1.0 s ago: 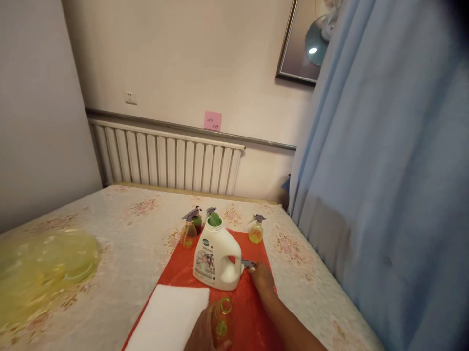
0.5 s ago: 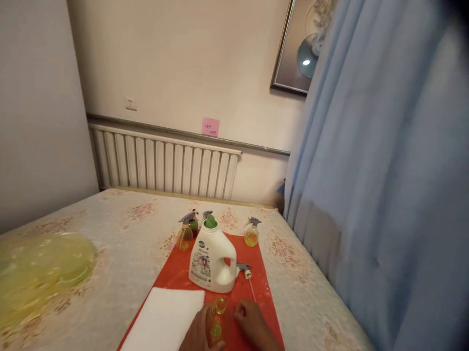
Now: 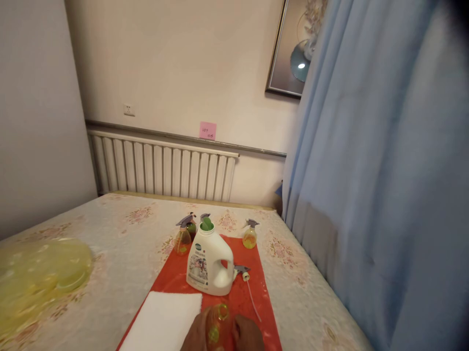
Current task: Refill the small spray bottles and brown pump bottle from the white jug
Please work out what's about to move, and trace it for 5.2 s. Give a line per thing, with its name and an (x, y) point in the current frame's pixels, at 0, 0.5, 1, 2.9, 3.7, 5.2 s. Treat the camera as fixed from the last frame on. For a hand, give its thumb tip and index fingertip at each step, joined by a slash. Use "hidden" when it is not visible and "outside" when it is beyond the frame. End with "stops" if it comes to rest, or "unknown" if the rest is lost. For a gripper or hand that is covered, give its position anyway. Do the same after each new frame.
white jug with green spout: (209, 261) (209, 261) (209, 261) (226, 240) (274, 307) (265, 330)
left hand: outside/(213, 309) (217, 338)/(213, 299) (209, 344)/(205, 298) unknown
right hand: (238, 327)/(232, 334) (239, 327)/(233, 334) (238, 329)/(234, 334) (240, 239)/(241, 238) (282, 279)/(271, 258) (286, 316)/(267, 312)

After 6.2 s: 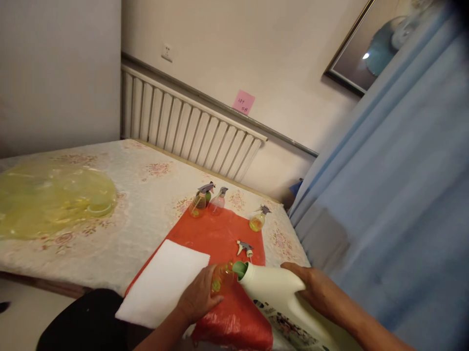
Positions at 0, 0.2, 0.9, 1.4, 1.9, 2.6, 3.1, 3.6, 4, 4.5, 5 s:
white jug with green spout: (286, 303) (287, 304) (289, 304) (289, 304) (291, 305) (292, 305) stops

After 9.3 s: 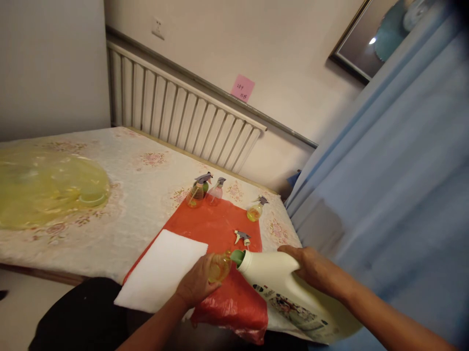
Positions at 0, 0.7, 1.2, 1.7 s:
white jug with green spout: (292, 290) (293, 289) (292, 291) (284, 294)

